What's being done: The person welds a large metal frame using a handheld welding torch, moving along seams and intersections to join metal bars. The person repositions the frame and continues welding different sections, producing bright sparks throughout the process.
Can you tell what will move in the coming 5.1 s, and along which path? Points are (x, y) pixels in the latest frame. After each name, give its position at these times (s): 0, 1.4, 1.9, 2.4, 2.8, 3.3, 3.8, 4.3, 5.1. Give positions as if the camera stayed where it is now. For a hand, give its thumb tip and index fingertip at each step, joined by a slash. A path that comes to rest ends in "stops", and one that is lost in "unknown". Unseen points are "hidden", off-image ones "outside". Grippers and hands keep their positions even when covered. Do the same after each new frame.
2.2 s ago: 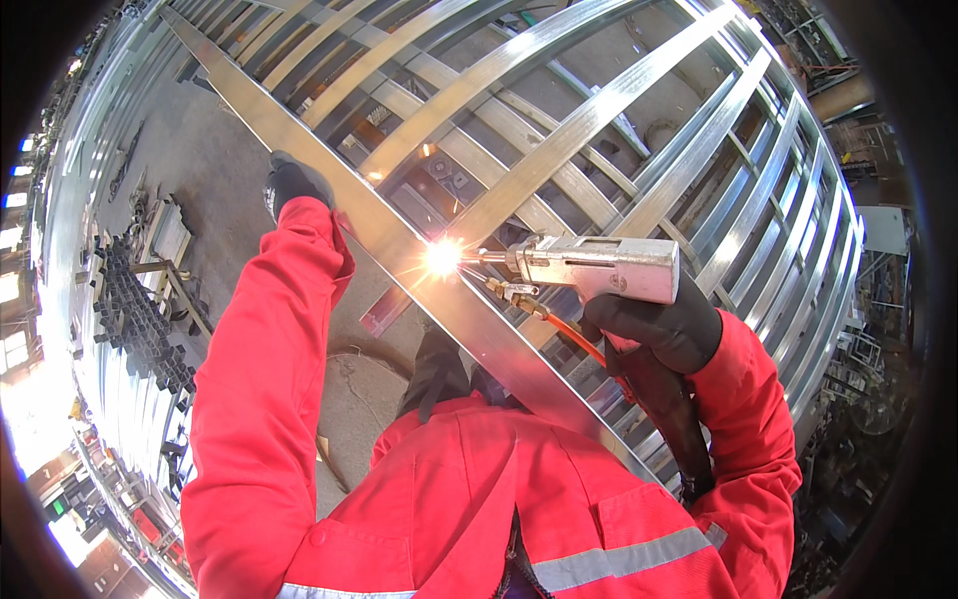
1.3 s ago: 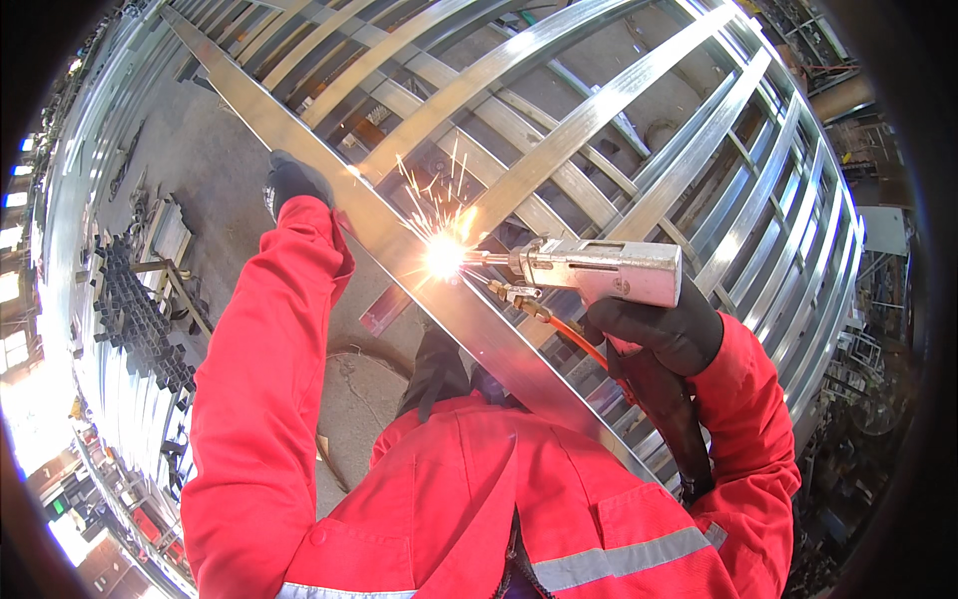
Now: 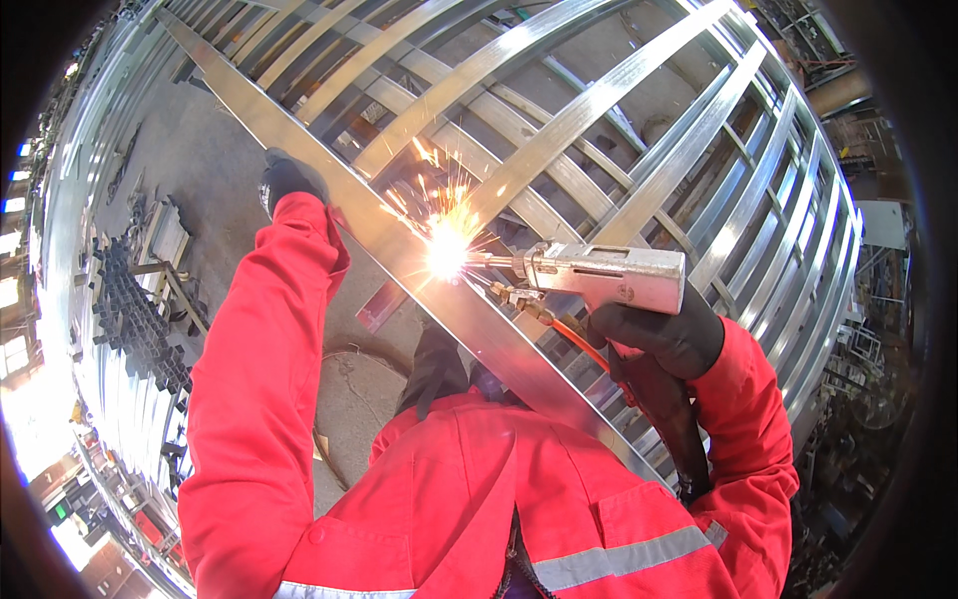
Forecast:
silver handheld welding torch: (611, 279) (654, 354) (653, 352) (654, 357) (657, 361) (656, 363) (661, 370) (661, 373) (661, 378)
left hand: (294, 161)/(288, 165) (337, 218)/(321, 214) (333, 216)/(320, 211) (329, 221)/(316, 219) (326, 215)/(315, 215) (322, 211)/(310, 210) (320, 210)/(308, 209) stops
right hand: (606, 332)/(581, 292) (654, 391)/(640, 367) (653, 393)/(637, 363) (651, 399)/(635, 364) (654, 401)/(637, 372) (651, 405)/(636, 365) (658, 406)/(639, 381) (657, 410)/(640, 378) (657, 417)/(640, 379)

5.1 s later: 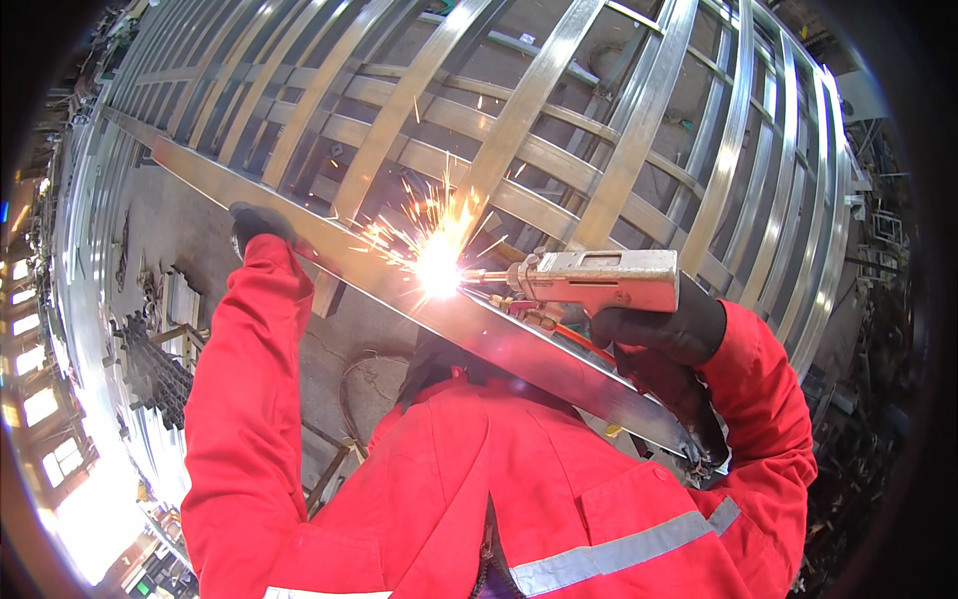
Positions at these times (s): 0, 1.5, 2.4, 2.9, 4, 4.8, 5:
silver handheld welding torch: (602, 282) (634, 316) (640, 292) (696, 317) (676, 319) stops
left hand: (274, 228)/(265, 228) (277, 223)/(263, 226) (320, 204)/(347, 213) (296, 209)/(316, 210) (281, 230)/(305, 234) stops
right hand: (608, 330)/(579, 290) (620, 353)/(620, 307) (631, 327)/(630, 285) (696, 351)/(681, 326) (682, 351)/(655, 312) (683, 357)/(655, 319) (685, 356)/(656, 321)

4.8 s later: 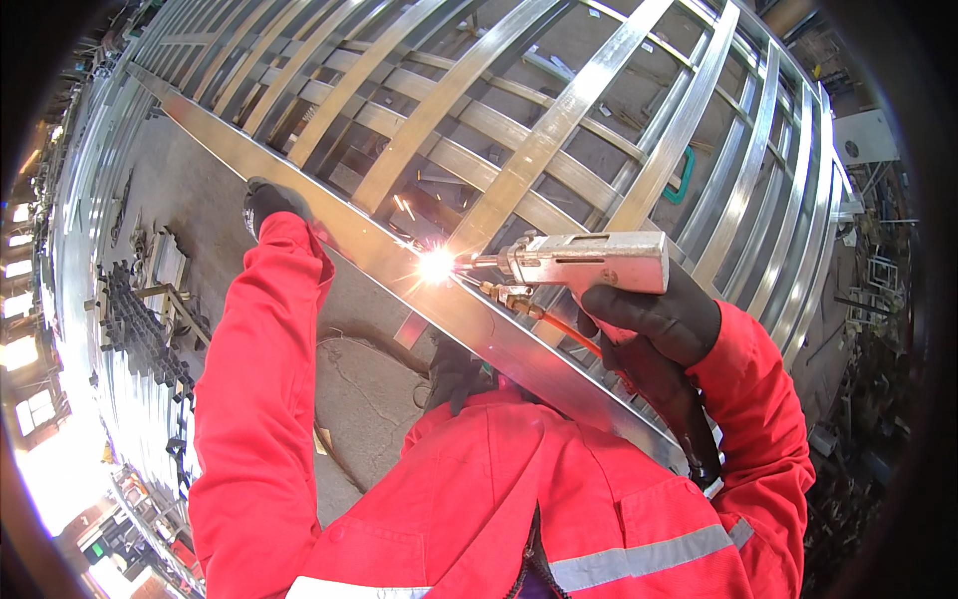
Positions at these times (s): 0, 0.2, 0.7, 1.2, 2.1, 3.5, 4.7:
silver handheld welding torch: (591, 265) (593, 265) (597, 267) (594, 270) (606, 276) (613, 285) (711, 464)
left hand: (254, 182)/(277, 192) (257, 179)/(280, 188) (262, 179)/(281, 191) (252, 183)/(268, 195) (255, 176)/(280, 188) (274, 181)/(272, 191) (274, 167)/(266, 174)
right hand: (593, 300)/(568, 265) (596, 300)/(570, 268) (596, 300)/(580, 279) (596, 304)/(579, 286) (607, 308)/(582, 283) (617, 320)/(605, 320) (679, 504)/(689, 470)

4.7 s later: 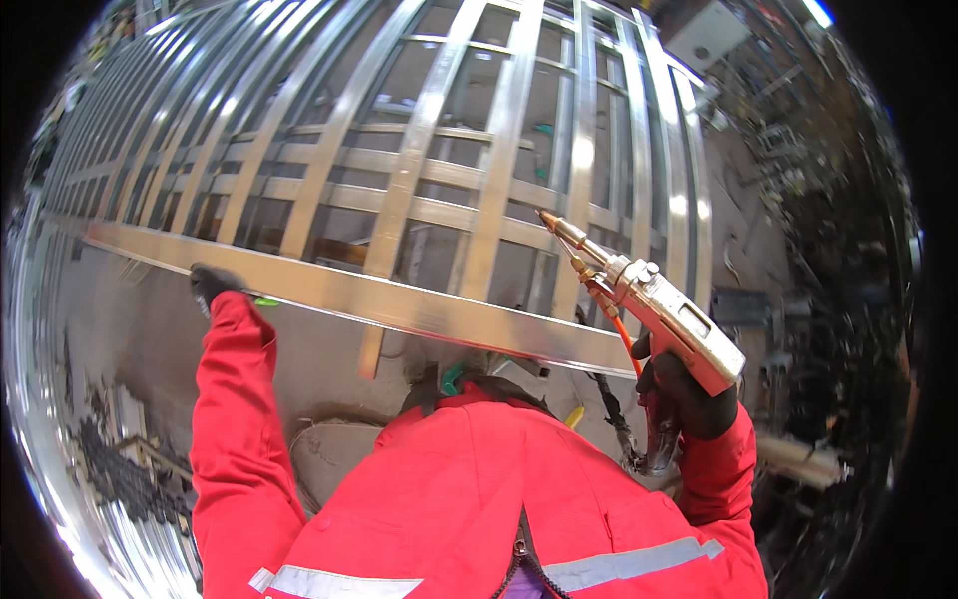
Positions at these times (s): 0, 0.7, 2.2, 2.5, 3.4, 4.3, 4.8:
silver handheld welding torch: (663, 317) (758, 298) (585, 246) (585, 248) (589, 252) stops
left hand: (212, 265)/(206, 274) (251, 264)/(267, 271) (291, 305)/(282, 315) (279, 307)/(266, 313) (250, 299)/(251, 325) (270, 280)/(277, 302) (278, 286)/(270, 298)
right hand: (658, 362)/(650, 335) (757, 334)/(750, 305) (596, 265)/(573, 258) (597, 269)/(572, 264) (602, 276)/(573, 267) stops

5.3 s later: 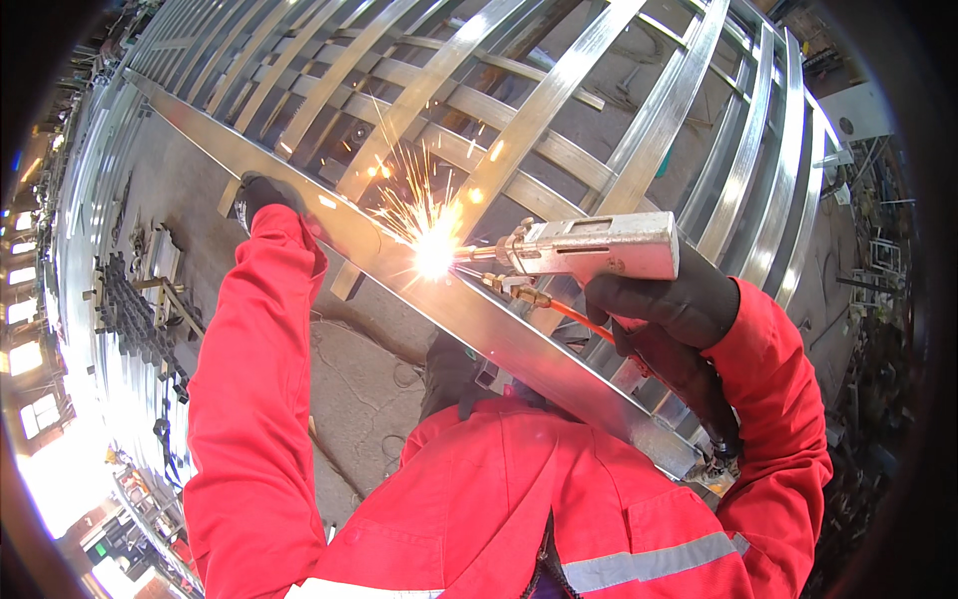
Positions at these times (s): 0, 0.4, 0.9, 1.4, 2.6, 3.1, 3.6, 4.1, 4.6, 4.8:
silver handheld welding torch: (596, 252) (598, 254) (600, 261) (625, 267) (676, 330) (679, 333) (681, 337) (682, 340) stops
left hand: (272, 180)/(270, 192) (267, 177)/(270, 194) (256, 188)/(253, 208) (281, 179)/(271, 184) (269, 169)/(275, 193) (288, 194)/(286, 199) (270, 188)/(265, 197) (267, 187)/(260, 192) stops
right hand: (596, 293)/(572, 263) (600, 296)/(575, 265) (605, 306)/(573, 271) (627, 309)/(603, 279) (682, 373)/(659, 328) (682, 374)/(659, 333) (683, 380)/(659, 338) (682, 385)/(660, 345) stops

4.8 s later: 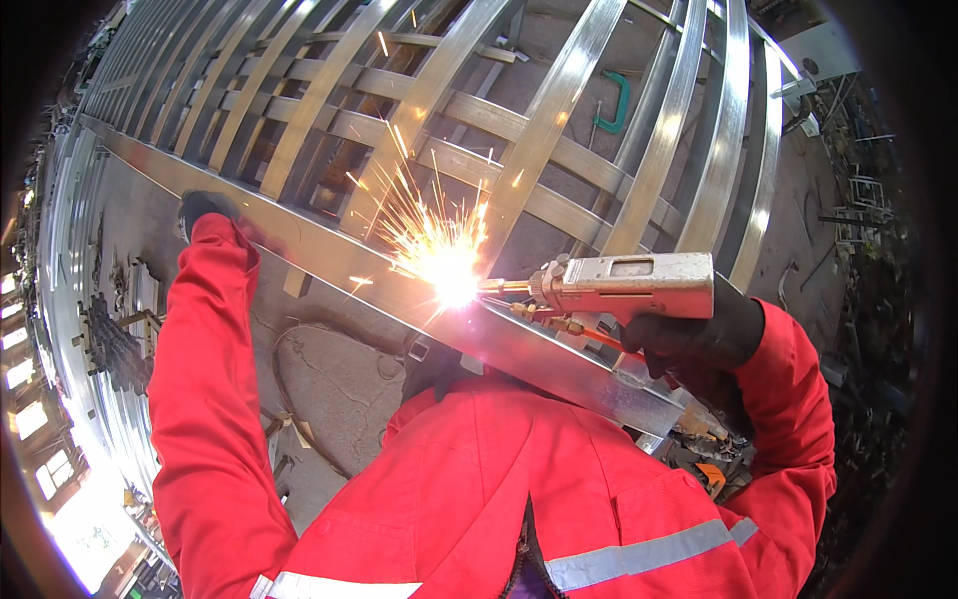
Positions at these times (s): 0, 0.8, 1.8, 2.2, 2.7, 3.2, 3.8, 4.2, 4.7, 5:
silver handheld welding torch: (629, 289) (639, 298) (645, 306) (720, 319) (699, 336) (700, 337) (701, 341) (702, 343) stops
left hand: (222, 205)/(211, 208) (231, 194)/(218, 198) (220, 208)/(209, 205) (238, 217)/(228, 213) (255, 240)/(249, 238) (251, 243)/(247, 240) stops
right hand: (636, 334)/(607, 292) (644, 343)/(620, 305) (649, 353)/(624, 314) (723, 367)/(702, 326) (707, 375)/(680, 338) (708, 375)/(678, 341) (706, 377)/(679, 345) (708, 380)/(679, 345) stops

